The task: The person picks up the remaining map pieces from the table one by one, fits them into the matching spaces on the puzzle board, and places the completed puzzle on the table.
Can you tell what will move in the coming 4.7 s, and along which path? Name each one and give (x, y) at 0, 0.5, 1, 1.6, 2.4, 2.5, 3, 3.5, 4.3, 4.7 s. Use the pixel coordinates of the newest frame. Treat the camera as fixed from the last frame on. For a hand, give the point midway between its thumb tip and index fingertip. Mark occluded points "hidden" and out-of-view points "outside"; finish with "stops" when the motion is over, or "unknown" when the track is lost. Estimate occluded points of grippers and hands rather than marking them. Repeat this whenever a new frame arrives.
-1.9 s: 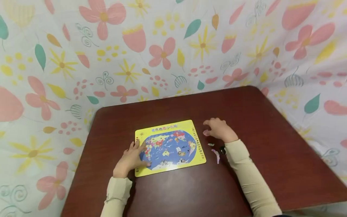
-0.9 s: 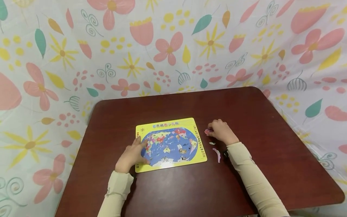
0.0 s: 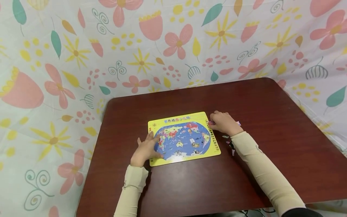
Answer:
reddish-pink map piece: (210, 124) (196, 123) (190, 124) (189, 125) (191, 127) (193, 127) stops
right hand: (217, 125) (202, 125) (196, 126) (195, 128) (196, 126) (199, 126) (217, 126) (234, 123) (241, 124) (243, 124)

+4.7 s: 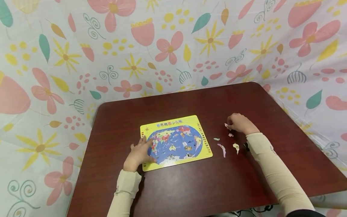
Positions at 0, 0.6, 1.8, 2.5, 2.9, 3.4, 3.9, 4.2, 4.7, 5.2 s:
pink and lilac map piece: (228, 126) (226, 127) (213, 126) (193, 131) (183, 134) (183, 134) (183, 134) hidden hidden hidden
right hand: (233, 126) (232, 127) (220, 127) (199, 131) (193, 133) (192, 134) (192, 133) (191, 133) (197, 131) (210, 133)

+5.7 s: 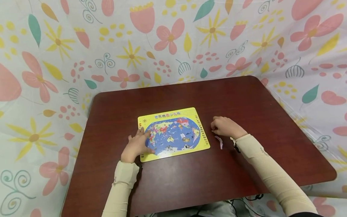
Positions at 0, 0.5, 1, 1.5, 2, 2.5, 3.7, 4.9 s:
right hand: (219, 132) (221, 133) (217, 131) (209, 130) (198, 128) (193, 127) (198, 126) (224, 143)

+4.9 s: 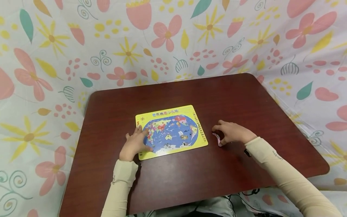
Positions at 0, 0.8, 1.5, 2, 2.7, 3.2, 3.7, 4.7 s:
long curved pink map piece: (218, 138) (218, 138) (217, 137) (206, 133) (194, 133) (193, 133) hidden hidden
right hand: (222, 139) (222, 139) (223, 139) (210, 134) (198, 133) (196, 135) (199, 133) (228, 125)

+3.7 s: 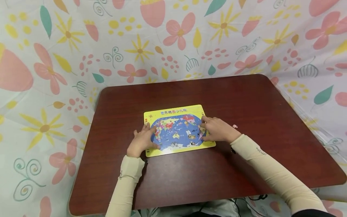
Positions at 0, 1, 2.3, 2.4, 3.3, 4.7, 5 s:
tiny pink map piece: (235, 126) hidden (231, 125) (230, 125) (212, 124) (199, 125) (199, 125)
right hand: (207, 134) (238, 127) (239, 127) (237, 126) (219, 125) (205, 128) (205, 127)

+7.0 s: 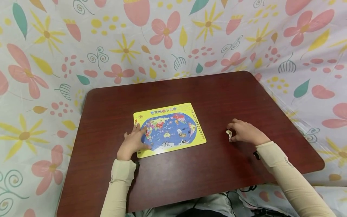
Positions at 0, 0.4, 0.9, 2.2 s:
pale yellow tapered map piece: (229, 134) (229, 135) (229, 136) (215, 130)
right hand: (234, 136) (235, 136) (235, 138) (222, 133)

